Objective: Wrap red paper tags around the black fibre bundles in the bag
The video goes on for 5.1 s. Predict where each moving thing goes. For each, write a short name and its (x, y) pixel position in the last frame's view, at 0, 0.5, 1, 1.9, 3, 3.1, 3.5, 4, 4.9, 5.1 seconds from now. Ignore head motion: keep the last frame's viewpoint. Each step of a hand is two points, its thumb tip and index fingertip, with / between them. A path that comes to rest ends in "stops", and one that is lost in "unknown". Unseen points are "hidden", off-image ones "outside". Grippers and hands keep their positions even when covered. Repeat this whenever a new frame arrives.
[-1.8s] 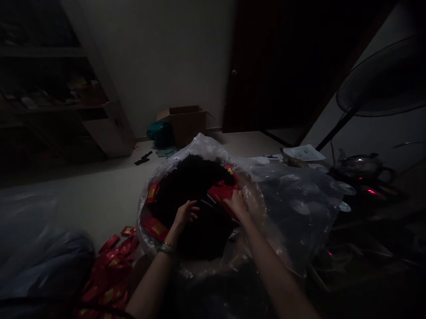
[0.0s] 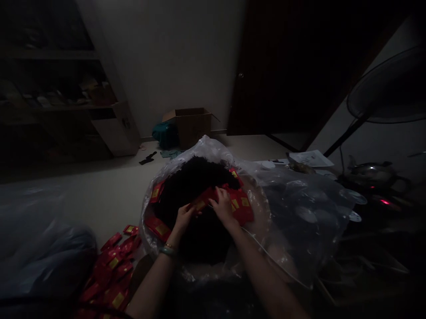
red foil packet with gold label: (203, 202) (201, 203) (200, 207) (200, 207) (188, 206) (188, 205) (191, 207) stops
left hand: (198, 205)/(200, 204) (197, 205)/(198, 204) (192, 201)/(198, 200) (196, 213)/(198, 201) (193, 207)/(185, 194) (193, 207)/(186, 195) (195, 209)/(190, 195) (191, 211)/(195, 201) (194, 207)/(197, 206) (192, 205)/(194, 205)
right hand: (210, 197)/(212, 186) (207, 199)/(207, 200) (201, 205)/(200, 205) unknown

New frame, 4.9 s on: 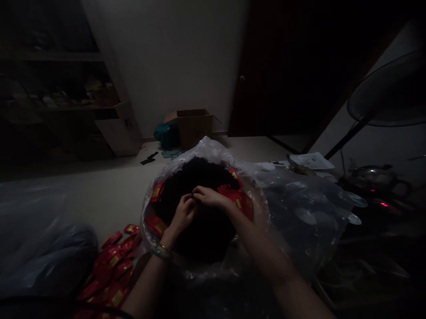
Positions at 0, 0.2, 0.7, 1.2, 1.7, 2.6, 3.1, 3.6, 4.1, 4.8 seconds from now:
red foil packet with gold label: (194, 207) (193, 208) (186, 203) (191, 203) (196, 204) (198, 203) (199, 208) (197, 208) (195, 205) (197, 211)
left hand: (194, 207)/(196, 206) (192, 205)/(194, 205) (182, 196)/(182, 197) (188, 195)/(188, 197) (193, 199)/(194, 198) (193, 200)/(194, 200) (196, 208)/(197, 205) (194, 207)/(195, 208) (198, 210)/(189, 188) (195, 203)/(196, 202)
right hand: (193, 196)/(191, 194) (198, 191)/(193, 190) (192, 227)/(190, 206) (199, 224)/(195, 216) (203, 194)/(200, 187) (204, 195)/(202, 194) (201, 207)/(199, 202) (205, 207)/(200, 204) (198, 202)/(197, 202) (197, 199)/(195, 191)

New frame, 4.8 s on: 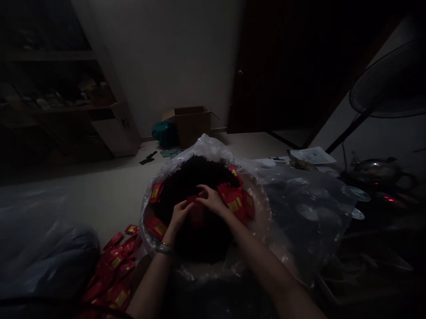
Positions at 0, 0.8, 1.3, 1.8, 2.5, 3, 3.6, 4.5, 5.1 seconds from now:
black corded handheld heat sealer: (225, 210) (225, 210) (225, 210) (225, 210) (225, 210) (225, 210) (225, 210) (225, 210) (219, 195)
left hand: (194, 204)/(195, 202) (203, 213)/(199, 203) (205, 219)/(204, 206) (206, 220)/(203, 208) (203, 214)/(198, 206) (202, 212)/(196, 201) (203, 214)/(198, 204) (202, 211)/(200, 207) (200, 209)/(199, 208)
right hand: (197, 199)/(194, 191) (201, 198)/(200, 197) (202, 202)/(204, 206) unknown

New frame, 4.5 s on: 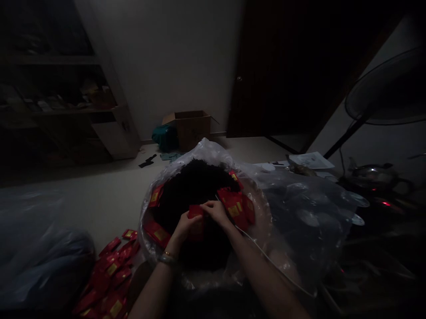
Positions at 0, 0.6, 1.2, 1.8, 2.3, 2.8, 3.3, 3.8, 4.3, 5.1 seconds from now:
red foil packet with gold label: (196, 221) (194, 221) (195, 230) (196, 230) (196, 231) (195, 233) (197, 228) stops
black corded handheld heat sealer: (227, 214) (219, 199) (200, 214) (201, 211) (201, 212) (202, 212) (203, 211) (204, 211) (209, 204) (224, 217)
left hand: (203, 215)/(201, 211) (200, 214)/(200, 213) (204, 222)/(204, 219) (205, 222)/(204, 221) (205, 223)/(204, 220) (198, 210)/(200, 211) (205, 219)/(203, 214) (205, 220)/(202, 217) (199, 210)/(199, 209) (195, 209)/(196, 210)
right hand: (202, 205)/(202, 205) (214, 203)/(215, 195) (200, 216)/(200, 217) (202, 215)/(201, 213) (202, 217)/(201, 214) (201, 217)/(199, 212) (203, 214)/(202, 212) (202, 214)/(201, 212) (204, 207)/(205, 205) (200, 209)/(198, 212)

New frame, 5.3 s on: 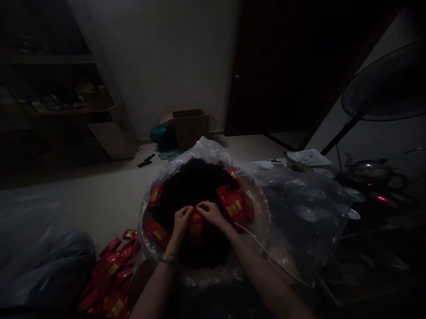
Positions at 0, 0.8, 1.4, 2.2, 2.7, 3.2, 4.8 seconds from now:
red foil packet with gold label: (232, 204) (232, 204) (229, 199) (197, 213) (200, 217) (200, 222) (196, 211)
right hand: (197, 208)/(195, 209) (196, 190)/(192, 190) (220, 193)/(219, 189) (198, 210)/(191, 198) (202, 210)/(201, 205) (200, 211)/(193, 203) (197, 212)/(196, 220)

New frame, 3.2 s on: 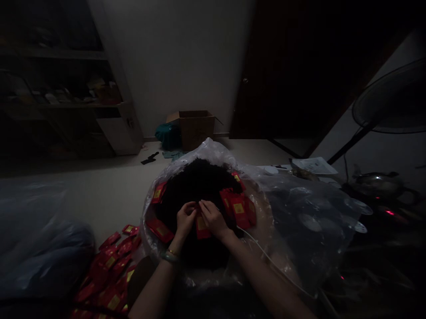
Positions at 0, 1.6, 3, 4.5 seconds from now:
red foil packet with gold label: (202, 222) (199, 211) (197, 209) (191, 208)
left hand: (197, 209)/(195, 203) (189, 201)/(196, 208) (198, 214)/(195, 203) (196, 211)/(187, 200)
right hand: (203, 211)/(196, 202) (200, 212)/(198, 220) (207, 193)/(198, 202) (208, 229)/(202, 218)

